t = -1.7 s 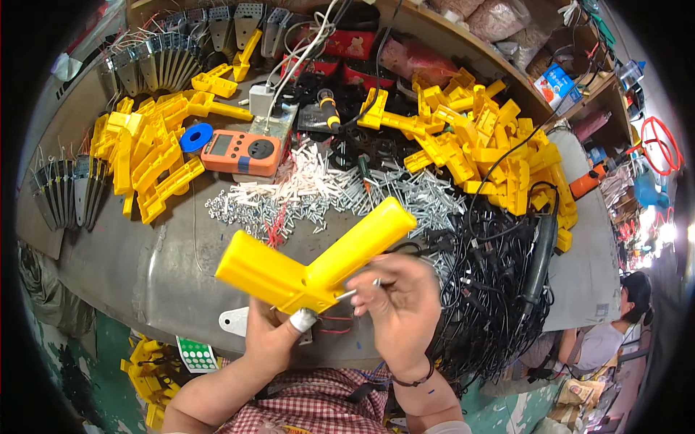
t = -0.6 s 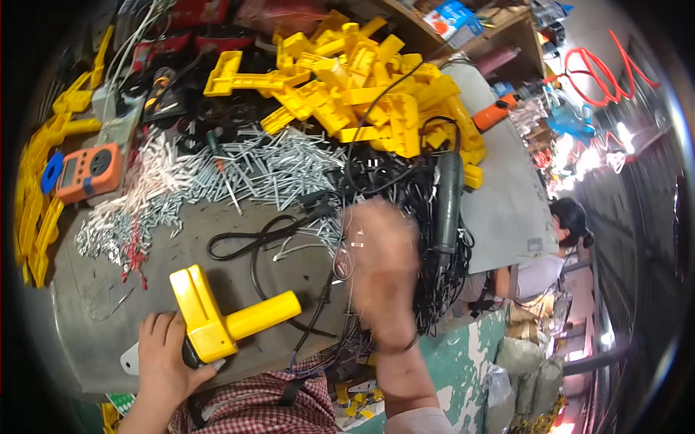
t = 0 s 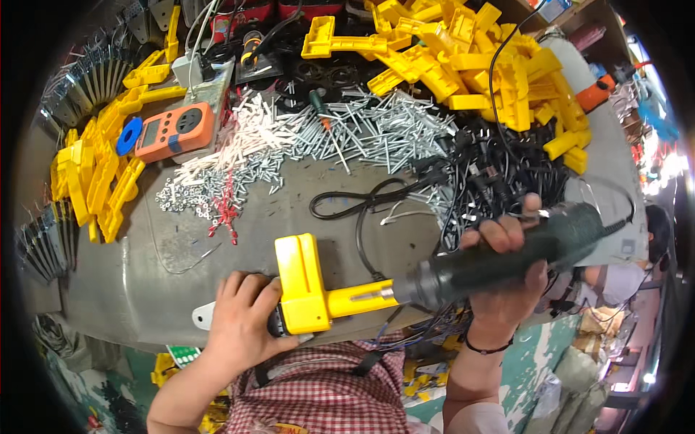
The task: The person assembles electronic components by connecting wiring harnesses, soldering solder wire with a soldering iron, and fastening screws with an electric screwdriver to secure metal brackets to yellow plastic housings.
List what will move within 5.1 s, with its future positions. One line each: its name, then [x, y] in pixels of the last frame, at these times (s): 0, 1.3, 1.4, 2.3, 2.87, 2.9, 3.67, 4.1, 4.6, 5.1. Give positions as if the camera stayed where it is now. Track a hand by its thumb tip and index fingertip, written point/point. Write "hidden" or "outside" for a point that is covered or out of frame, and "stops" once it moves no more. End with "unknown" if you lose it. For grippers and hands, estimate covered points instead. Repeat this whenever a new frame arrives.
yellow plastic housing with metal plate: [306, 308] [308, 305] [308, 305] [304, 311] [311, 313] [311, 313] [308, 291] [301, 294] [296, 294] [293, 295]
dark green electric screwdriver: [494, 264] [424, 264] [424, 264] [421, 267] [423, 271] [424, 271] [438, 283] [432, 282] [433, 281] [432, 287]
left hand: [289, 339]/[279, 287] [197, 237]/[190, 222] [194, 229]/[191, 211] [259, 315]/[247, 306] [266, 316]/[265, 305] [267, 317]/[266, 305] [280, 306]/[258, 265] [202, 239]/[208, 229] [264, 326]/[249, 328] [264, 326]/[252, 323]
right hand: [548, 271]/[530, 189] [476, 245]/[463, 213] [475, 247]/[462, 213] [473, 251]/[462, 227] [480, 254]/[471, 226] [480, 255]/[471, 226] [489, 268]/[478, 236] [481, 268]/[467, 233] [479, 265]/[467, 237] [480, 273]/[468, 246]

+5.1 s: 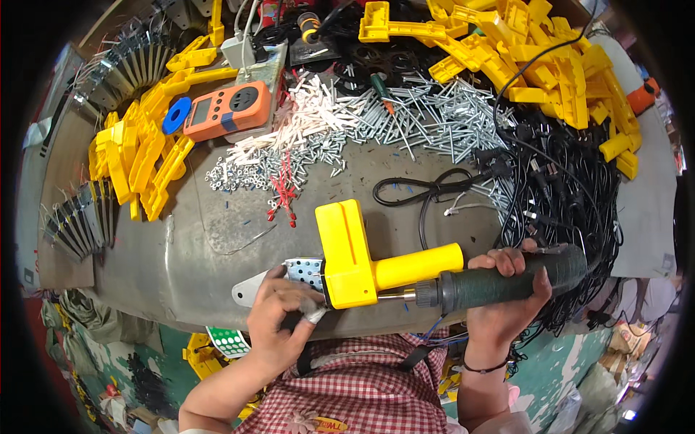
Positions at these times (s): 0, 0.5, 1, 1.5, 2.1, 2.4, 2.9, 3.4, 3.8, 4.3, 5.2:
yellow plastic housing with metal plate: [351, 281] [358, 281] [335, 273] [324, 288] [337, 324] stops
dark green electric screwdriver: [495, 283] [502, 284] [608, 233] [623, 183] stops
black power cord with stripped leads: hidden hidden hidden [588, 265] [592, 206] [570, 242] [475, 248] [469, 241] [471, 241] [459, 237] [457, 256]
white insulating sleeve: hidden hidden hidden hidden hidden hidden hidden hidden [319, 245] [335, 256] [360, 272]
left hand: [317, 311]/[306, 307] [322, 313]/[322, 302] [297, 307]/[281, 284] [269, 284]/[274, 267] [435, 352]/[448, 263] [437, 345]/[468, 303] [308, 134]/[316, 121] [310, 231]/[320, 212] [327, 255]/[325, 235] [338, 285]/[342, 276] [275, 226]/[291, 204]
right hand: [542, 272]/[532, 244] [544, 272]/[536, 245] [632, 200]/[601, 209] [592, 257]/[593, 256] [625, 148]/[601, 125] [613, 161]/[624, 144] [401, 242]/[392, 239] [387, 249]/[392, 242] [377, 265]/[381, 252] [383, 278]/[372, 223] [366, 250]/[368, 248]

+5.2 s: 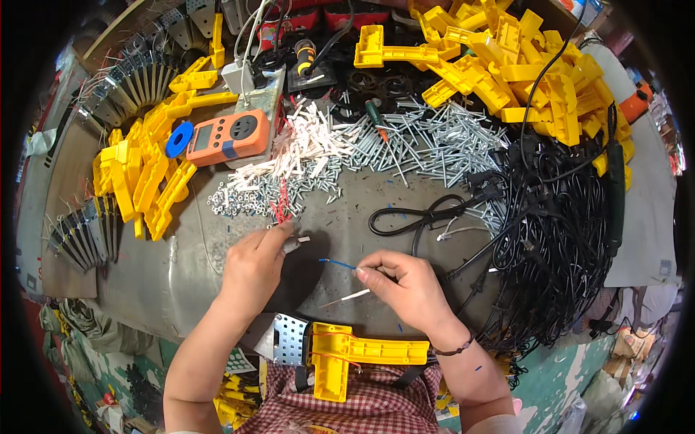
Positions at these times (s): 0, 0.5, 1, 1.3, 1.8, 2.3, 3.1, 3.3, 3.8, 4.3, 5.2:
black power cord with stripped leads: [447, 278] [451, 274] [449, 274] [449, 274] [448, 274] [447, 273] [447, 272] [449, 269] [439, 272] [434, 264] [443, 217]
white insulating sleeve: [354, 295] [361, 304] [361, 315] [363, 319] [359, 314] [355, 321] [350, 311] hidden hidden hidden hidden
white insulating sleeve: hidden [310, 269] [314, 277] [311, 280] [317, 286] [313, 282] [328, 292] [331, 285] [338, 308] [349, 267] [371, 277]
red indicator light wire: hidden hidden hidden hidden hidden hidden hidden hidden hidden [275, 232] [334, 244]
left hand: [273, 251]/[288, 231] [303, 268]/[301, 251] [309, 277]/[305, 248] [306, 283]/[303, 252] [310, 280]/[299, 240] [313, 288]/[291, 232] [332, 299]/[303, 229] [336, 291]/[325, 247] [275, 323]/[289, 310] [264, 249]/[262, 235] [311, 259]/[313, 247]
right hand: [359, 275]/[361, 272] [366, 282]/[366, 278] [362, 292]/[362, 288] [361, 298]/[360, 295] [363, 295]/[363, 289] [362, 301]/[364, 294] [358, 303]/[356, 293] [369, 292]/[362, 258] [347, 311]/[343, 300] [350, 273]/[352, 278] [338, 248]/[342, 244]

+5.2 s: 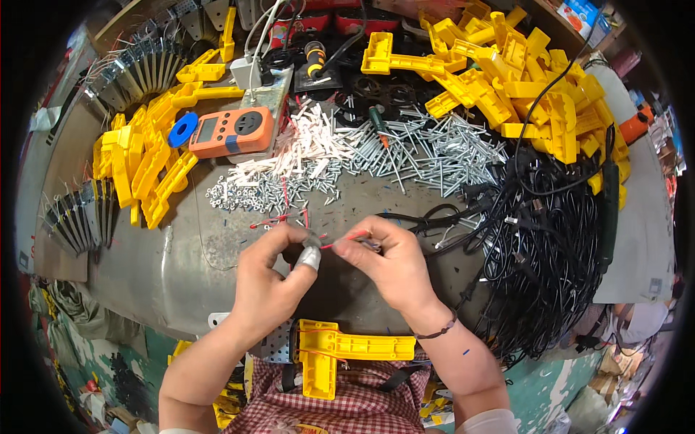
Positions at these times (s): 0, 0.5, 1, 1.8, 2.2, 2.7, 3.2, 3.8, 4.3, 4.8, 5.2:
black power cord with stripped leads: [437, 225] [430, 254] [431, 277] [424, 265] [425, 256] [435, 265] [436, 262] [429, 266] [430, 260] [435, 261] [433, 240]
white insulating sleeve: [364, 280] [378, 287] [385, 310] [394, 306] [381, 325] [379, 282] [380, 287] hidden hidden hidden hidden
red indicator light wire: [329, 245] [327, 280] [333, 311] [336, 309] [335, 304] [313, 291] hidden hidden [287, 300] [292, 283] [299, 286]
left hand: [305, 259]/[308, 246] [315, 297]/[317, 273] [310, 316]/[304, 308] [326, 321]/[327, 309] [322, 318]/[322, 303] [316, 305]/[309, 283] [315, 301]/[313, 283] [326, 316]/[308, 279] [316, 306]/[306, 260] [315, 289]/[291, 253] [311, 290]/[288, 243]
right hand: [333, 249]/[336, 246] [333, 284]/[341, 280] [350, 314]/[347, 309] [354, 319]/[354, 300] [357, 307]/[342, 298] [352, 287]/[354, 278] [356, 293]/[351, 289] [341, 294]/[341, 291] [346, 290]/[339, 278] [333, 284]/[340, 273] [345, 287]/[338, 270]

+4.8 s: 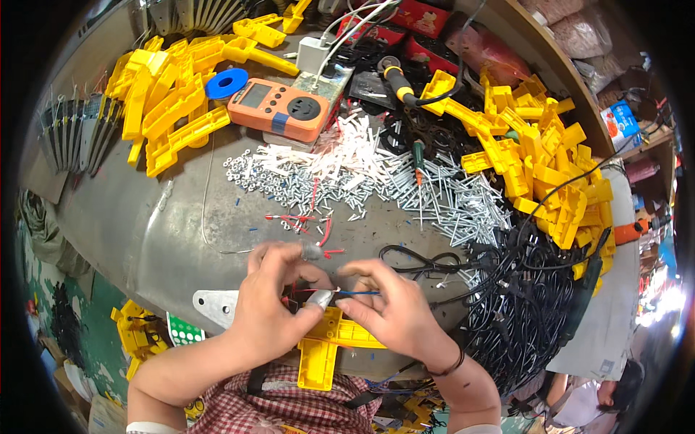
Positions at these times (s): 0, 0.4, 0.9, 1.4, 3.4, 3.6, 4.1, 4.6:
black power cord with stripped leads: [440, 303] [444, 284] [434, 288] [431, 293] [438, 287] [436, 285] [430, 286] [429, 285]
red indicator light wire: [302, 290] [305, 293] [313, 280] [312, 270] stops
left hand: [320, 300]/[314, 260] [316, 300]/[306, 246] [289, 336]/[306, 300] [309, 329]/[329, 313] [320, 316]/[323, 301] [319, 311]/[318, 294] [320, 316]/[324, 285] [322, 317]/[330, 295]
right hand: [342, 300]/[347, 290] [351, 306]/[349, 288] [332, 285]/[340, 272] [343, 350]/[351, 345] [366, 301]/[366, 290] [363, 307]/[362, 299] [353, 307]/[354, 294] [349, 307]/[351, 301]

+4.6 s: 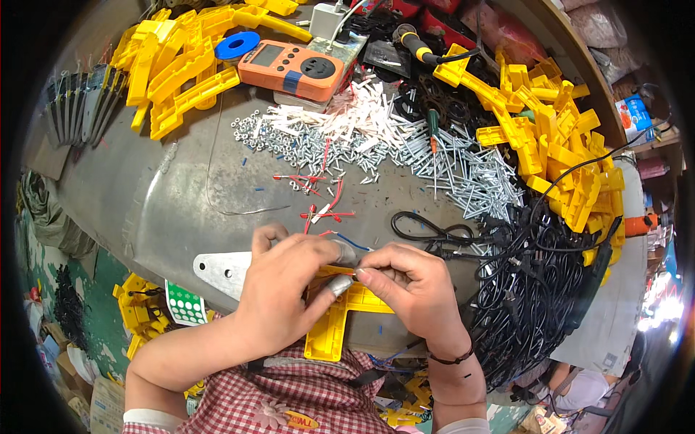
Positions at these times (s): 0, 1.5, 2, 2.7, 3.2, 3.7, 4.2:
black power cord with stripped leads: [445, 254] [451, 273] [446, 271] stops
thin silver solder wire: [224, 213] [224, 213] [224, 213] [297, 212] [325, 237] [324, 232] [330, 235]
black and yellow soldering iron: [416, 46] [416, 46] [416, 46] [417, 47] [468, 140] [443, 137] [445, 137]
left hand: [330, 284]/[341, 259] [332, 290]/[329, 239] [341, 298]/[344, 260] [270, 224]/[271, 204] [299, 245]/[304, 225] [298, 239]/[303, 220] [304, 244]/[307, 223]
right hand: [360, 274]/[363, 268] [364, 283]/[360, 267] [359, 285]/[363, 277] [395, 58]/[420, 27] [470, 125]/[455, 133] [441, 127]/[430, 134] [441, 125]/[432, 136]

